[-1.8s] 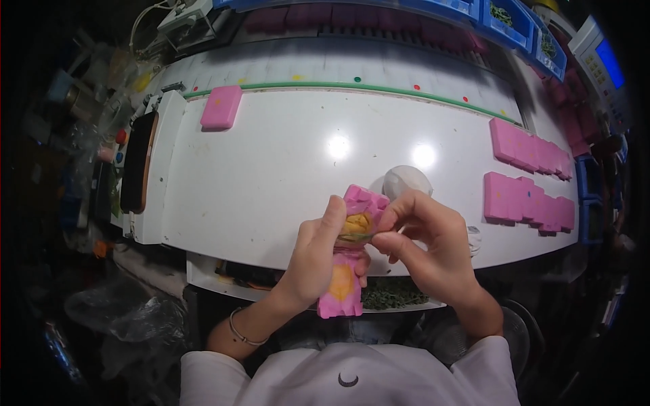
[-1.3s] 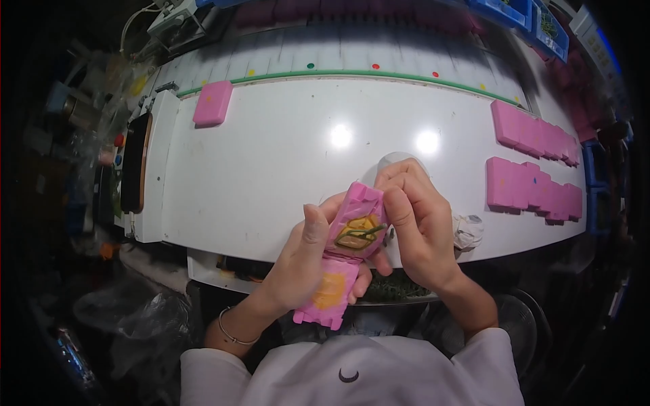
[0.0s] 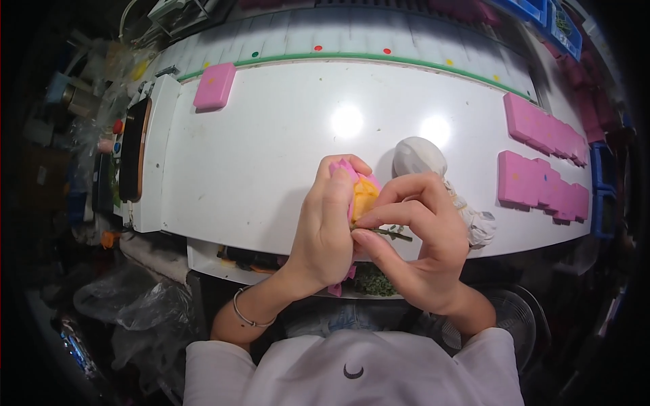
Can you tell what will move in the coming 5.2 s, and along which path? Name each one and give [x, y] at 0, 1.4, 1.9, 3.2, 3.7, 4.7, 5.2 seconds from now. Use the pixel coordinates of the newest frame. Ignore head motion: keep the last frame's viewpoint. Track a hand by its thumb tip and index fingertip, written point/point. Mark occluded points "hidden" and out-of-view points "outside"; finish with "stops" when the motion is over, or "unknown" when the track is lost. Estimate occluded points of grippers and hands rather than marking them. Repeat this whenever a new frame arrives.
pink hinged mold: [355, 208] [352, 267] [353, 262] [387, 183] [329, 200] [332, 157] [356, 186]
green forked plastic piece: [376, 231] [379, 226] [357, 218] hidden hidden hidden hidden
tied white cloth pouch: [443, 188] [443, 188] [443, 188] hidden [396, 186] [424, 190] [454, 176]
left hand: [332, 161]/[365, 171] [369, 221]/[370, 213] [378, 233]/[377, 223] [351, 120]/[398, 156] [295, 140]/[357, 172] [296, 130]/[355, 147] [370, 187]/[376, 147]
right hand: [370, 230]/[377, 211] [397, 243]/[406, 231] [405, 223]/[400, 227] [441, 192]/[416, 139] [404, 219]/[369, 166] [446, 226]/[416, 161] [380, 193]/[378, 164]

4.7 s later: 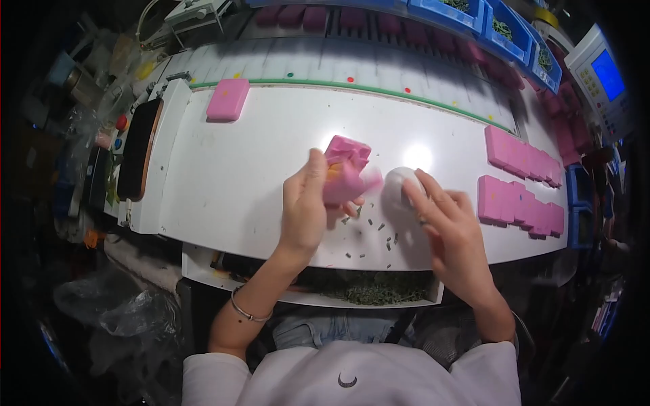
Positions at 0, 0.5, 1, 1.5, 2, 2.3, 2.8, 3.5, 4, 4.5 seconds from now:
pink hinged mold: [346, 173] [368, 198] [208, 43] [196, 48] [196, 48] hidden hidden hidden hidden hidden
pink hinged mold: [227, 99] [227, 99] [227, 99] [235, 97] [369, 182] [371, 190] [358, 232] [347, 227] [346, 227] [349, 219]
green forked plastic piece: hidden hidden hidden hidden hidden [366, 181] [366, 201] [356, 201] [354, 205] [352, 215]
tied white cloth pouch: [416, 206] [441, 196] stops
left hand: [314, 148]/[359, 168] [378, 199]/[378, 168] [216, 52]/[208, 57] [241, 100]/[212, 93] [365, 178]/[383, 207] [340, 163]/[381, 189] [335, 178]/[380, 205] [330, 177]/[369, 213] [331, 178]/[368, 218] [323, 170]/[366, 216]
right hand: [434, 238]/[411, 181] [382, 206]/[382, 182] [359, 200]/[358, 177] [355, 208]/[352, 187] [358, 224]/[389, 150] [369, 237]/[408, 194] [388, 191]/[384, 177] [373, 205]/[379, 192] [371, 210]/[374, 191] [372, 219]/[376, 208]

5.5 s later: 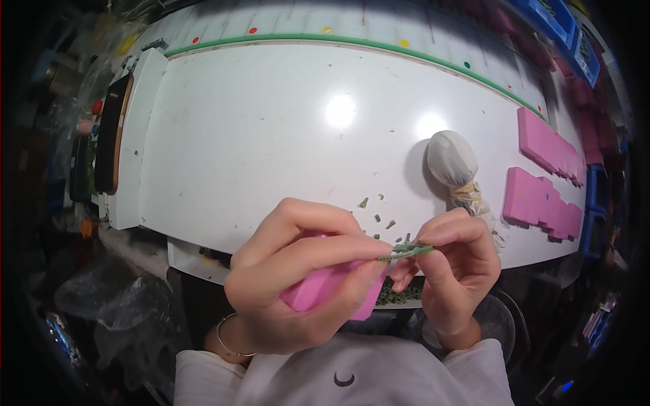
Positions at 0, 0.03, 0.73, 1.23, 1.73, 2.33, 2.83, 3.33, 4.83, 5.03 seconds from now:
pink hinged mold: [333, 284] [333, 285] [319, 296] [306, 297] [200, 284] [235, 312] [254, 321] [291, 349] [323, 347] [325, 349]
green forked plastic piece: [405, 251] [405, 251] [389, 264] [360, 265] [186, 256] [234, 281] [250, 298] [294, 327] [329, 317] [330, 318]
small metal blade: hidden hidden hidden hidden hidden hidden hidden [328, 326] [375, 309] [376, 314]
left hand: [363, 263]/[371, 254] [363, 263]/[371, 255] [350, 270]/[361, 262] [336, 280]/[343, 264] [180, 247]/[184, 230] [249, 289]/[252, 268] [263, 301]/[272, 283] [318, 333]/[337, 309] [352, 329]/[373, 305] [351, 333]/[369, 308]
right hand: [419, 255]/[428, 237] [418, 254]/[427, 237] [407, 273]/[414, 254] [381, 273]/[384, 257] [279, 286]/[272, 265] [288, 276]/[285, 266] [295, 290]/[289, 276] [356, 342]/[342, 324] [379, 311]/[394, 302] [378, 318]/[393, 310]

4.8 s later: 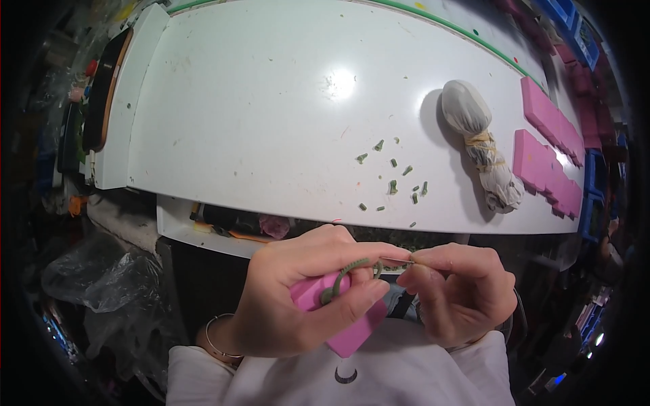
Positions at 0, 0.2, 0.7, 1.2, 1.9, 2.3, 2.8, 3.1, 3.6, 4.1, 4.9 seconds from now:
pink hinged mold: [340, 313] [341, 315] [337, 306] [340, 300] [343, 294] [345, 294] [349, 300] [348, 297] [346, 287] [340, 284] [356, 293]
green forked plastic piece: [345, 274] [347, 276] [346, 273] [350, 271] [353, 265] [355, 266] [355, 267] [355, 268] [355, 261] [382, 271] [408, 277]
left hand: [373, 288]/[397, 255] [372, 293]/[392, 261] [367, 287]/[387, 257] [370, 285]/[388, 253] [379, 275]/[399, 245] [377, 278]/[393, 250] [382, 284]/[400, 251] [379, 284]/[397, 252] [382, 280]/[381, 208] [382, 273]/[390, 236] [392, 279]/[401, 251]
right hand: [403, 265]/[423, 249] [402, 274]/[422, 259] [405, 276]/[417, 257] [403, 273]/[419, 255] [411, 263]/[421, 250] [412, 266]/[424, 248] [415, 270]/[429, 251] [417, 269]/[430, 254] [416, 262]/[427, 245] [410, 267]/[412, 252] [416, 290]/[435, 269]

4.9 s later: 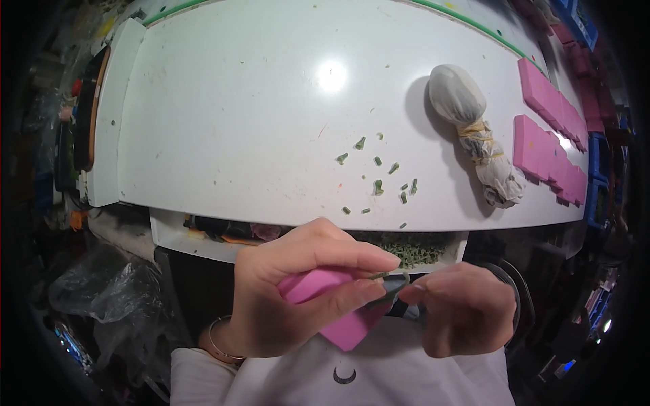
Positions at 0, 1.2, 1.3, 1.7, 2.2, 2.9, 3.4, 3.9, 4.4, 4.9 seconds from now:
green forked plastic piece: [393, 287] [388, 278] [388, 277] [388, 279] [389, 278] [390, 273] [391, 272] [391, 271] [390, 271] [387, 268]
left hand: [377, 288]/[384, 260] [371, 284]/[372, 265] [369, 283]/[372, 262] [370, 280]/[371, 263] [380, 280]/[383, 251] [377, 277]/[370, 258] [374, 276]/[373, 259] [372, 274]/[370, 258] [370, 273]/[371, 256] [368, 268]/[368, 251]
right hand: [405, 298]/[422, 280] [391, 287]/[414, 268] [392, 283]/[416, 266] [395, 283]/[423, 271] [397, 286]/[424, 269] [395, 283]/[424, 267] [411, 297]/[409, 278] [400, 305]/[415, 265] [396, 300]/[417, 264] [393, 298]/[406, 265]

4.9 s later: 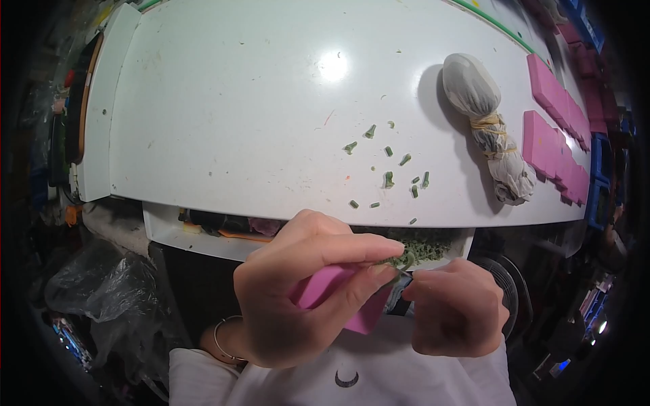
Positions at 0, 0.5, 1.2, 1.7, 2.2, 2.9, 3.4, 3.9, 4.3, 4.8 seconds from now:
pink hinged mold: [342, 295] [341, 293] [340, 292] [339, 292] [343, 296] [351, 303] [346, 300] [346, 299] [349, 300] [358, 312]
green forked plastic piece: [398, 268] [395, 264] [394, 263] [394, 264] [395, 280] [396, 291] [397, 286] [398, 286] [396, 286] [388, 300]
small metal blade: [408, 273] [412, 270] [407, 271] [408, 271] [418, 272] [410, 265] [411, 264] [412, 264] [414, 261] [410, 270]
left hand: [377, 268]/[379, 250] [374, 265]/[378, 251] [374, 265]/[376, 247] [375, 268]/[375, 248] [374, 270]/[375, 253] [385, 276]/[382, 255] [384, 274]/[381, 261] [382, 273]/[378, 260] [384, 275]/[383, 256] [382, 271]/[401, 247]
right hand: [402, 298]/[420, 266] [407, 286]/[424, 267] [405, 286]/[423, 260] [407, 281]/[423, 261] [411, 289]/[420, 266] [422, 271]/[431, 247] [418, 275]/[430, 253] [420, 273]/[430, 254] [426, 267]/[434, 248] [398, 282]/[426, 259]

